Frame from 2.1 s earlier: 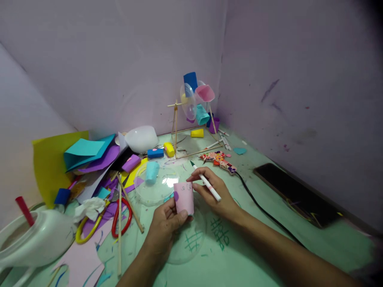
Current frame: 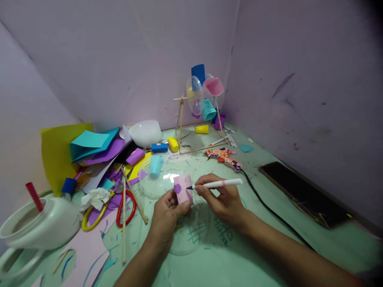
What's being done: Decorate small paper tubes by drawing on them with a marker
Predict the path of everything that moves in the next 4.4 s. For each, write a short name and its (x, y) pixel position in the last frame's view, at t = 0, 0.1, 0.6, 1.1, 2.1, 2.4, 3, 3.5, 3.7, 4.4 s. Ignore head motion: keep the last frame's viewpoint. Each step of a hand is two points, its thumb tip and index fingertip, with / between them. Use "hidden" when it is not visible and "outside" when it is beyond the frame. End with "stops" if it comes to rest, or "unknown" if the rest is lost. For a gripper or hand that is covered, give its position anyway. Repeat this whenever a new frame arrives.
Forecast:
white marker with green tip: (215, 184) (215, 184) (213, 187) (213, 185) (214, 181) (216, 180) (215, 182) (215, 181) (222, 180) (217, 181)
right hand: (197, 187)/(196, 189) (197, 187)/(196, 189) (196, 189)/(193, 190) (197, 189)/(195, 192) (197, 184)/(196, 186) (200, 183)/(200, 189) (198, 185)/(197, 189) (199, 184)/(199, 190) (205, 180)/(204, 186) (200, 183)/(199, 185)

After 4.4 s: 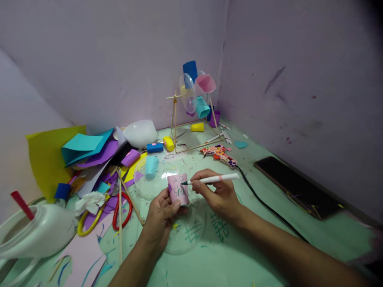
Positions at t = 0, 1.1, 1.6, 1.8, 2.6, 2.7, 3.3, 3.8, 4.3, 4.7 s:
left hand: (185, 201)/(182, 185) (185, 201)/(180, 185) (184, 200)/(177, 184) (183, 199)/(179, 185) (187, 203)/(178, 189) (186, 205)/(177, 189) (180, 196)/(186, 193) (181, 194)/(184, 186) (188, 201)/(180, 188) (184, 199)/(178, 188)
right hand: (193, 182)/(192, 185) (196, 178)/(194, 163) (196, 178)/(196, 164) (197, 177)/(197, 164) (191, 183)/(192, 172) (189, 187)/(191, 174) (193, 183)/(196, 174) (192, 180)/(197, 167) (189, 191)/(192, 177) (194, 184)/(198, 174)

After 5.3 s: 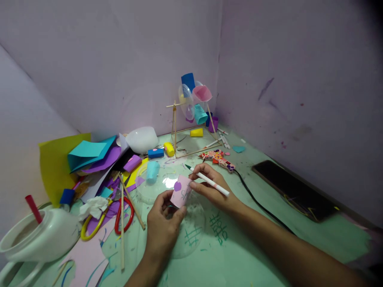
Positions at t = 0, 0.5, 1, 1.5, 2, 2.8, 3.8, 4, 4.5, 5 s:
white marker with green tip: (208, 180) (210, 181) (209, 182) (220, 167) (211, 183) stops
left hand: (186, 204)/(176, 193) (181, 201)/(184, 193) (183, 203)/(185, 192) (178, 199)/(178, 192) (181, 201)/(180, 192) stops
right hand: (190, 185)/(194, 175) (194, 186)/(197, 176) (192, 186)/(195, 177) (206, 167)/(200, 171) (194, 184)/(194, 190) (191, 187)/(190, 191) (192, 184)/(189, 185) (192, 184)/(189, 185) (192, 185)/(189, 186) (193, 185)/(192, 190)

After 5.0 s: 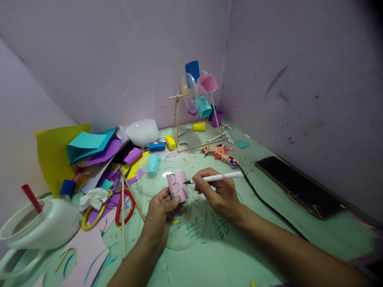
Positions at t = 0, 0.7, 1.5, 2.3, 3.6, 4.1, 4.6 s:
pink paper tube with purple heart: (178, 187) (178, 186) (179, 187) (178, 186) (178, 187) (178, 187) (187, 190)
white marker with green tip: (214, 178) (214, 178) (214, 180) (214, 180) (213, 182) (214, 182) (202, 177)
right hand: (196, 179)/(194, 184) (195, 179)/(192, 183) (195, 179)/(191, 183) (195, 179)/(191, 182) (195, 182)/(194, 188) (196, 181)/(192, 184) (187, 191)/(186, 168)

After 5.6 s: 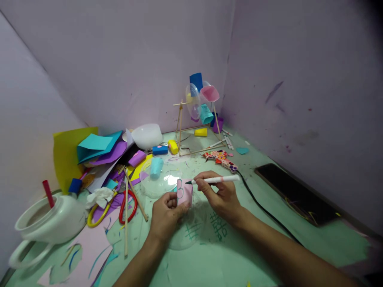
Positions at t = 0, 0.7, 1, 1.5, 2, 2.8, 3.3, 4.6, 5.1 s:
pink paper tube with purple heart: (184, 193) (184, 194) (183, 192) (183, 191) (185, 191) (185, 189) (189, 193) (180, 184) (180, 186)
white marker with green tip: (213, 180) (211, 182) (214, 180) (220, 177) (211, 183) (214, 176) (211, 179) (213, 189) (212, 187)
left hand: (192, 201)/(185, 197) (192, 202)/(184, 197) (190, 200)/(183, 196) (189, 199)/(184, 195) (192, 199)/(185, 196) (192, 198)/(185, 193) (187, 195)/(191, 197) (181, 189)/(181, 190) (176, 191)/(180, 190)
right hand: (199, 180)/(195, 183) (197, 182)/(193, 185) (199, 180)/(196, 185) (204, 177)/(201, 181) (198, 184)/(196, 189) (201, 172)/(200, 164) (196, 179)/(198, 171) (195, 193)/(191, 197) (196, 189)/(194, 194)

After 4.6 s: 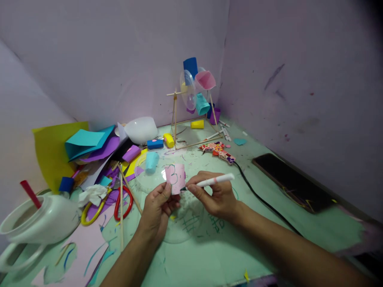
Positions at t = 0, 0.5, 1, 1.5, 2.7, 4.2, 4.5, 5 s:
pink paper tube with purple heart: (175, 179) (176, 180) (182, 186) (190, 189) (174, 177) (177, 182) stops
white marker with green tip: (209, 182) (208, 180) (208, 176) (209, 176) (211, 178) (215, 171) (210, 177) (209, 177)
left hand: (176, 184)/(176, 184) (172, 186)/(176, 185) (178, 191)/(185, 191) (186, 198)/(190, 194) (170, 186)/(177, 183) (184, 193)/(183, 185) (185, 194)/(183, 184) (187, 197)/(181, 185)
right hand: (190, 187)/(186, 191) (192, 183)/(189, 188) (191, 174)/(190, 165) (191, 173)/(191, 166) (194, 179)/(191, 187) (195, 176)/(190, 177) (192, 180)/(187, 181) (191, 182)/(187, 182)

